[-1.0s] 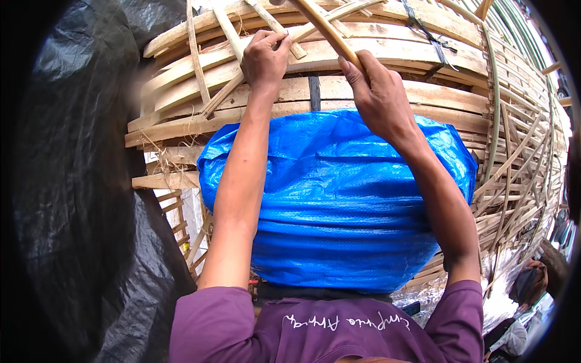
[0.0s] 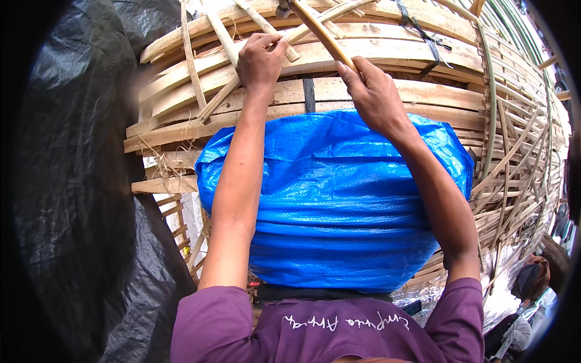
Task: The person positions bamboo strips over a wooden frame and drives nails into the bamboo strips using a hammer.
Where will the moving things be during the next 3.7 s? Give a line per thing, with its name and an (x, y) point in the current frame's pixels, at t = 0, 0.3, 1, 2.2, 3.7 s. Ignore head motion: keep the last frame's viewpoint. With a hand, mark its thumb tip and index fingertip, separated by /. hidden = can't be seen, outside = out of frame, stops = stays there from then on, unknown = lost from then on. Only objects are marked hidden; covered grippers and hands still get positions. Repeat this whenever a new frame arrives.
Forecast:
wooden-handled hammer: (322, 34) (328, 31) (395, 17) (399, 27) (450, 88)
left hand: (285, 40)/(281, 40) (281, 39)/(275, 36) (271, 36)/(266, 39) (270, 25)/(267, 24) (231, 65)/(226, 38)
right hand: (340, 64)/(352, 79) (347, 63)/(357, 77) (399, 51)/(402, 60) (402, 76)/(408, 75) (480, 249)/(482, 243)

